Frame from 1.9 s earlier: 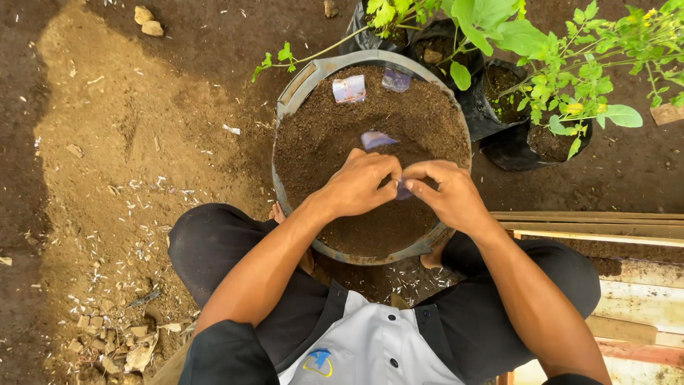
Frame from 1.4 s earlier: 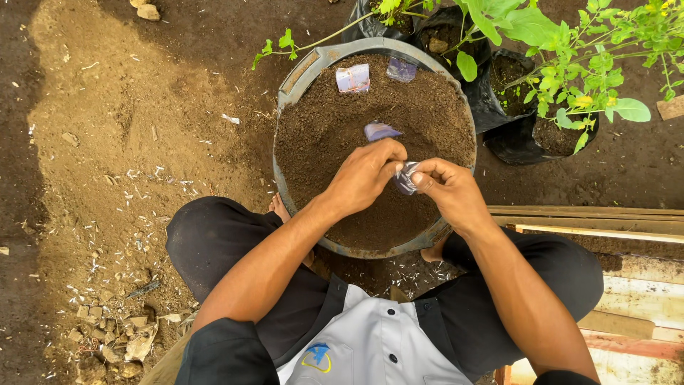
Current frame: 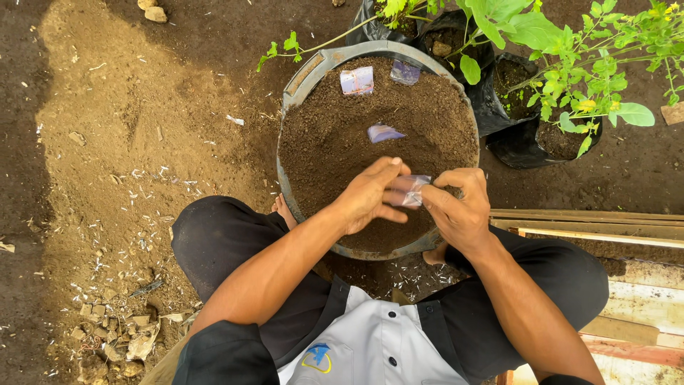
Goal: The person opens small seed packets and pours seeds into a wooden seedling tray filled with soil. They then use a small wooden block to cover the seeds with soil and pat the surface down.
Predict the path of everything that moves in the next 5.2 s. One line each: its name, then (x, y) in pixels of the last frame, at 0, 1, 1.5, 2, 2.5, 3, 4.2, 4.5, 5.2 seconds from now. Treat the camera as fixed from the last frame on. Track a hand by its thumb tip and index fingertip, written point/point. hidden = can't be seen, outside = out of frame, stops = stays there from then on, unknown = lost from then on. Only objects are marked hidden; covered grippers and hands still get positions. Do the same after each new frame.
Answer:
small purple plastic seedling bag: (414, 190) (387, 185) (395, 176) (384, 178) (374, 179) (385, 198) (397, 216) (397, 216) (391, 211)
left hand: (398, 163)/(412, 174) (389, 167)/(381, 158) (393, 190)/(390, 190) (387, 209)/(402, 187) (390, 187)/(389, 166) (398, 212)/(402, 189) (405, 234)/(415, 210) (407, 238)/(420, 206) (375, 175)/(417, 184)
right hand: (426, 191)/(418, 190) (403, 212)/(386, 196) (404, 221)/(390, 197) (403, 225)/(383, 206) (379, 200)/(388, 181) (412, 177)/(408, 188) (444, 166)/(432, 187) (449, 169)/(431, 187) (437, 193)/(415, 200)

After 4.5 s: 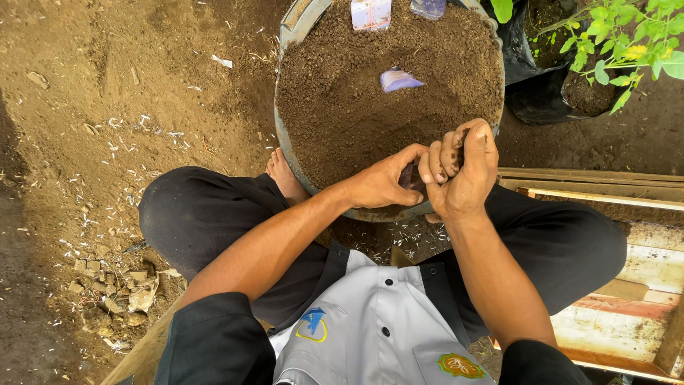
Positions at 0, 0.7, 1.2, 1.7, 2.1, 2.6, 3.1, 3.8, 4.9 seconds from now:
small purple plastic seedling bag: (411, 176) (407, 172) (401, 154) (392, 148) (387, 147) (388, 162) (392, 163) (386, 145) (407, 146)
left hand: (421, 201)/(438, 166) (392, 131)/(436, 142) (371, 115)/(421, 120) (390, 122)/(399, 144) (390, 125)/(398, 138) (393, 134)/(400, 155) (391, 132)/(399, 163) (365, 112)/(389, 128) (380, 110)/(415, 122)
right hand: (483, 126)/(460, 146) (469, 154)/(441, 162) (403, 168)/(404, 163) (397, 161)/(402, 152) (375, 174)/(381, 160) (442, 128)/(429, 145) (440, 122)/(427, 149) (390, 173)/(400, 157) (397, 156)/(406, 139)

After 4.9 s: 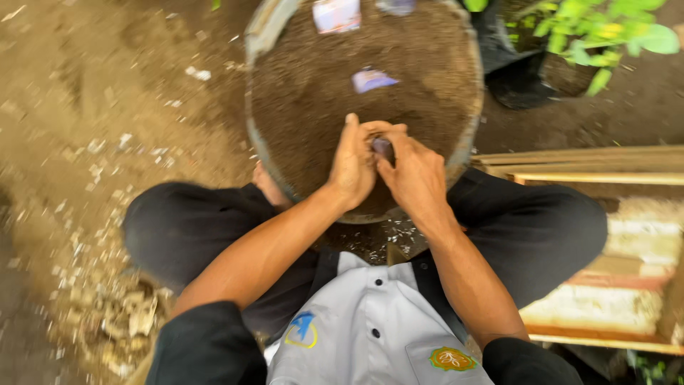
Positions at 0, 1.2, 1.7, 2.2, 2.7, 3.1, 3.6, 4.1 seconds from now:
small purple plastic seedling bag: (383, 148) (611, 205) (618, 205) (625, 204) stops
small purple plastic seedling bag: hidden hidden hidden hidden hidden hidden (369, 60) (352, 59)
left hand: (353, 113)/(390, 122) (383, 146)/(382, 141) (382, 148)/(381, 144) (384, 150)/(385, 147) (381, 131)/(382, 123) (373, 76)/(372, 84) (352, 68)/(354, 68) (334, 70)/(338, 70)
right hand: (375, 158)/(384, 139) (609, 212)/(621, 199) (631, 208)/(626, 202) (636, 206)/(634, 199) (650, 192)/(661, 181) (512, 139)/(516, 126) (416, 120)/(418, 98) (390, 84)/(396, 79)

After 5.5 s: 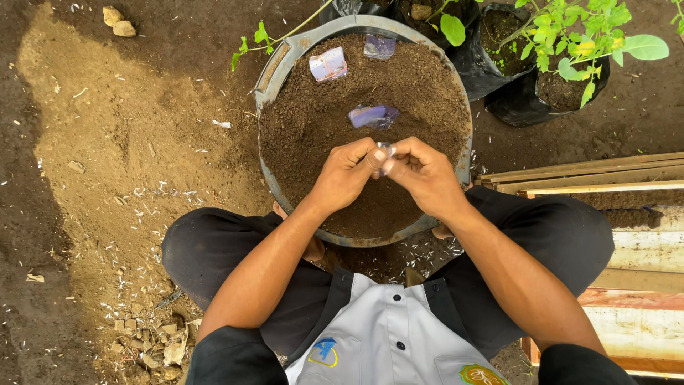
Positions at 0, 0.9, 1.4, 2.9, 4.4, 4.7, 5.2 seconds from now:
small purple plastic seedling bag: (385, 156) (381, 163) (381, 168) hidden (387, 195) stops
left hand: (386, 147)/(380, 171) (374, 147)/(378, 155) (372, 150)/(371, 150) (378, 199)/(390, 175) (389, 207)/(393, 189) stops
right hand: (380, 164)/(381, 156) (388, 176)/(376, 160) (389, 182)/(380, 181) (394, 206)/(375, 194) (412, 140)/(404, 157) (419, 140)/(409, 169) (417, 149)/(406, 177)

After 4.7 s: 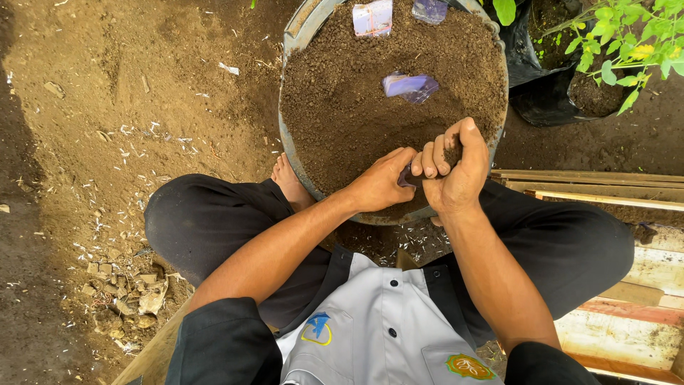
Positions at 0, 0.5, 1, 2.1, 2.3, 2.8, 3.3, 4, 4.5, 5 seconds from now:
small purple plastic seedling bag: (409, 175) (409, 174) (407, 155) (386, 153) (386, 152) (395, 163) (403, 162) (404, 141) stops
left hand: (407, 185)/(415, 170) (411, 187)/(417, 166) (406, 179)/(421, 142) (390, 126)/(406, 141) (385, 125)/(400, 146) (408, 139)/(411, 148) (407, 131)/(413, 152) (382, 107)/(405, 126) (401, 118)/(430, 119) (400, 127)/(429, 120)
right hand: (469, 119)/(451, 148) (467, 128)/(448, 156) (412, 175)/(411, 161) (372, 172)/(382, 158) (375, 167)/(381, 164) (465, 115)/(458, 132) (464, 123)/(444, 151) (398, 151)/(415, 133) (405, 151)/(414, 129) (403, 151)/(416, 125)

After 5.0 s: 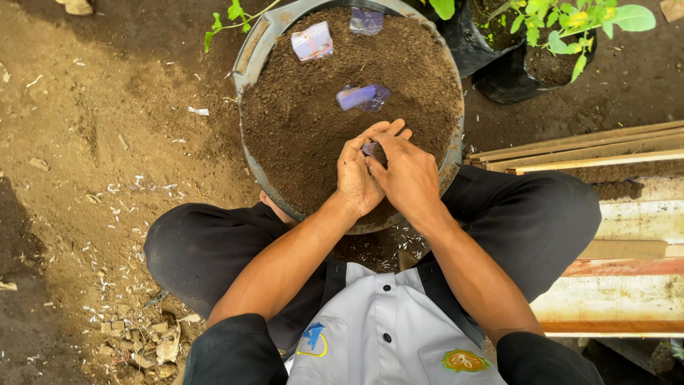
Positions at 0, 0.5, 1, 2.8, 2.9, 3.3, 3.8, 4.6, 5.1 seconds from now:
small purple plastic seedling bag: (373, 151) (467, 150) (641, 211) hidden hidden outside outside hidden hidden
small purple plastic seedling bag: hidden hidden hidden hidden hidden (365, 88) (378, 121) (390, 129) (394, 135)
left hand: (361, 137)/(388, 125) (388, 139)/(387, 125) (364, 155)/(361, 143) (362, 116)/(358, 95) (372, 106)/(363, 81) (353, 77)/(355, 75) (364, 109)/(361, 105) (382, 125)/(380, 125) (396, 127)/(387, 140)
right hand: (367, 160)/(374, 133) (472, 163)/(483, 140) (656, 214)/(659, 218) unknown

